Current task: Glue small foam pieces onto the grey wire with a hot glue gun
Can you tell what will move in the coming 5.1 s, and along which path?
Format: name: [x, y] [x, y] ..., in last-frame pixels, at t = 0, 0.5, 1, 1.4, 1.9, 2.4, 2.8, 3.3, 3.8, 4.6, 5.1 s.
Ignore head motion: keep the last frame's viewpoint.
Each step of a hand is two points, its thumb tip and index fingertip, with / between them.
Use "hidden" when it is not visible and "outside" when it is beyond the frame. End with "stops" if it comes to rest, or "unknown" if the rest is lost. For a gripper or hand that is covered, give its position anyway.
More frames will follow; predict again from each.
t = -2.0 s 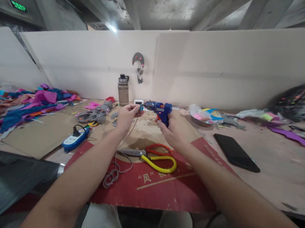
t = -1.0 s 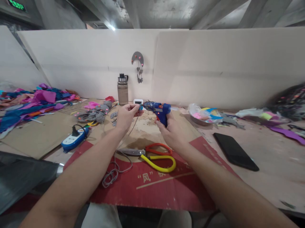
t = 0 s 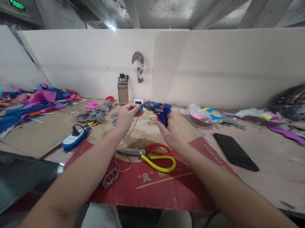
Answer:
blue hot glue gun: [161, 110] [165, 107] [163, 124] hidden hidden hidden hidden hidden hidden hidden hidden
small blue foam piece: [141, 108] [142, 107] [146, 110] [150, 113] [155, 117] [155, 117] [155, 117] [154, 118] [156, 119] [157, 122] [156, 124]
thin grey wire: [115, 168] [115, 167] [115, 168] [116, 168] [123, 162] stops
left hand: [141, 105]/[141, 107] [142, 105]/[141, 106] [146, 108]/[146, 109] [150, 115]/[152, 113] [153, 118]/[156, 117] [154, 117]/[154, 117] [154, 117]/[154, 117] [153, 117]/[153, 117] [156, 116]/[156, 117] [156, 117]/[156, 122] [157, 123]/[156, 124]
right hand: [158, 120]/[158, 109] [162, 118]/[163, 111] [165, 122]/[169, 125] [153, 118]/[153, 118] [159, 116]/[158, 117] [160, 115]/[161, 117] [160, 115]/[161, 117] [159, 116]/[157, 117] [160, 116]/[160, 118] [160, 119]/[161, 121] [158, 122]/[158, 122]

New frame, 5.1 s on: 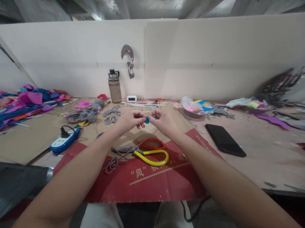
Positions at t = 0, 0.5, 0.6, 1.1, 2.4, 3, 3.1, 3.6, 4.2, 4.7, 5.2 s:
blue hot glue gun: hidden [155, 119] [155, 119] hidden hidden [157, 119] [157, 119] [154, 100] [152, 103] stops
small blue foam piece: [147, 120] [147, 121] [147, 121] [146, 122] [136, 107] [126, 98] [126, 98] [129, 101] [132, 102] stops
left hand: [148, 119]/[148, 120] [148, 119]/[148, 120] [148, 120]/[149, 121] [146, 120]/[147, 121] [136, 105]/[135, 106] [124, 97]/[123, 97] [124, 97]/[124, 98] [127, 99]/[128, 101] [130, 101]/[130, 103] stops
right hand: [149, 117]/[149, 118] [150, 119]/[149, 120] [150, 119]/[149, 120] [148, 119]/[147, 120] [144, 120]/[142, 124] [160, 124]/[163, 126] [160, 123]/[162, 125] [154, 114]/[152, 106] [151, 115]/[150, 109] stops

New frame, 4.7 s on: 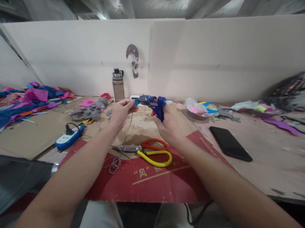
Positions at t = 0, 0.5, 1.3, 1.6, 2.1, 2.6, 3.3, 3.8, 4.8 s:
blue hot glue gun: [155, 103] [155, 103] [156, 103] [156, 103] [157, 103] [159, 121] [155, 120] stops
small blue foam piece: [137, 102] [137, 102] [136, 101] [135, 100] [136, 102] [139, 104] [148, 109] [149, 111] [150, 111]
left hand: [136, 100]/[135, 103] [136, 100]/[135, 103] [134, 99]/[134, 101] [133, 99]/[133, 101] [135, 100]/[134, 103] [137, 104]/[139, 104] [146, 108]/[147, 109] [147, 108]/[147, 110] [150, 110]/[150, 112]
right hand: [156, 115]/[154, 108] [155, 115]/[154, 106] [156, 115]/[155, 106] [156, 115]/[156, 105] [156, 114]/[156, 105] [160, 116]/[165, 119] [152, 108]/[154, 112] [153, 108]/[155, 113] [155, 109]/[155, 114]

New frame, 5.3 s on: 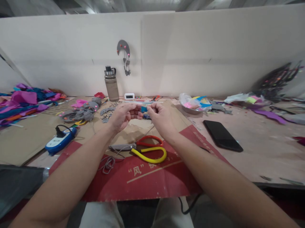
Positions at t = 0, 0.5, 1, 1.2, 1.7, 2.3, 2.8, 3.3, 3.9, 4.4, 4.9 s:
small blue foam piece: [144, 109] [143, 111] [143, 111] [144, 111] [143, 112] [143, 114] [140, 112] [125, 101] [104, 94] [100, 96] [101, 93]
thin grey wire: [112, 159] [112, 159] [112, 160] [112, 160] [112, 160] [112, 160] [112, 160] [121, 152] [138, 130] [152, 121] [131, 169]
left hand: [138, 106]/[143, 107] [142, 107]/[143, 110] [140, 106]/[143, 110] [143, 110]/[144, 110] [142, 110]/[143, 111] [144, 112]/[144, 112] [142, 110]/[140, 112] [124, 99]/[123, 100] [102, 93]/[102, 95] [98, 95]/[98, 97] [99, 92]/[98, 93]
right hand: [148, 107]/[150, 112] [147, 108]/[148, 113] [148, 108]/[149, 113] [148, 108]/[149, 113] [148, 109]/[149, 114] [146, 112]/[147, 115] [146, 110]/[146, 108] [143, 113]/[142, 117] [139, 128]/[132, 125] [187, 105]/[155, 112] [144, 133]/[142, 138]

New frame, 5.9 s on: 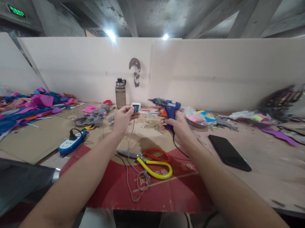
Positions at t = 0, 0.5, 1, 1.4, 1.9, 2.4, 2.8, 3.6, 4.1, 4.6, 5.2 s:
blue hot glue gun: [168, 107] [160, 111] [158, 112] [158, 112] [158, 112] [159, 113] [159, 113] [159, 112] [159, 113] [161, 114] hidden
small blue foam piece: [136, 108] [136, 109] [138, 110] [138, 111] [138, 111] [137, 110] [137, 110] [138, 110] [137, 111] [137, 109] [145, 114]
left hand: [136, 107]/[134, 109] [136, 108]/[134, 109] [137, 108]/[136, 110] [138, 109]/[136, 110] [137, 109]/[136, 110] [136, 108]/[135, 110] [136, 108]/[135, 110] [138, 109]/[136, 110] [137, 108]/[136, 110] [136, 107]/[135, 109] [142, 115]/[143, 115]
right hand: [164, 120]/[165, 113] [157, 122]/[157, 116] [156, 123]/[156, 115] [156, 123]/[156, 115] [156, 123]/[156, 115] [156, 123]/[157, 113] [156, 123]/[157, 113] [156, 123]/[157, 114] [156, 123]/[157, 112] [159, 122]/[159, 118] [153, 118]/[155, 117]

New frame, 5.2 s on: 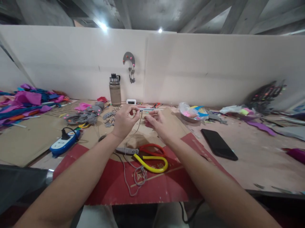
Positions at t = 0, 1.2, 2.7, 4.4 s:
small blue foam piece: [141, 110] [143, 112] [144, 115] [124, 104]
left hand: [138, 112]/[139, 111] [143, 111]/[144, 111] [144, 113]/[143, 114] [124, 102]/[122, 104]
right hand: [148, 115]/[151, 113] [147, 110]/[147, 114] [147, 114]/[149, 117] [157, 127]/[158, 128]

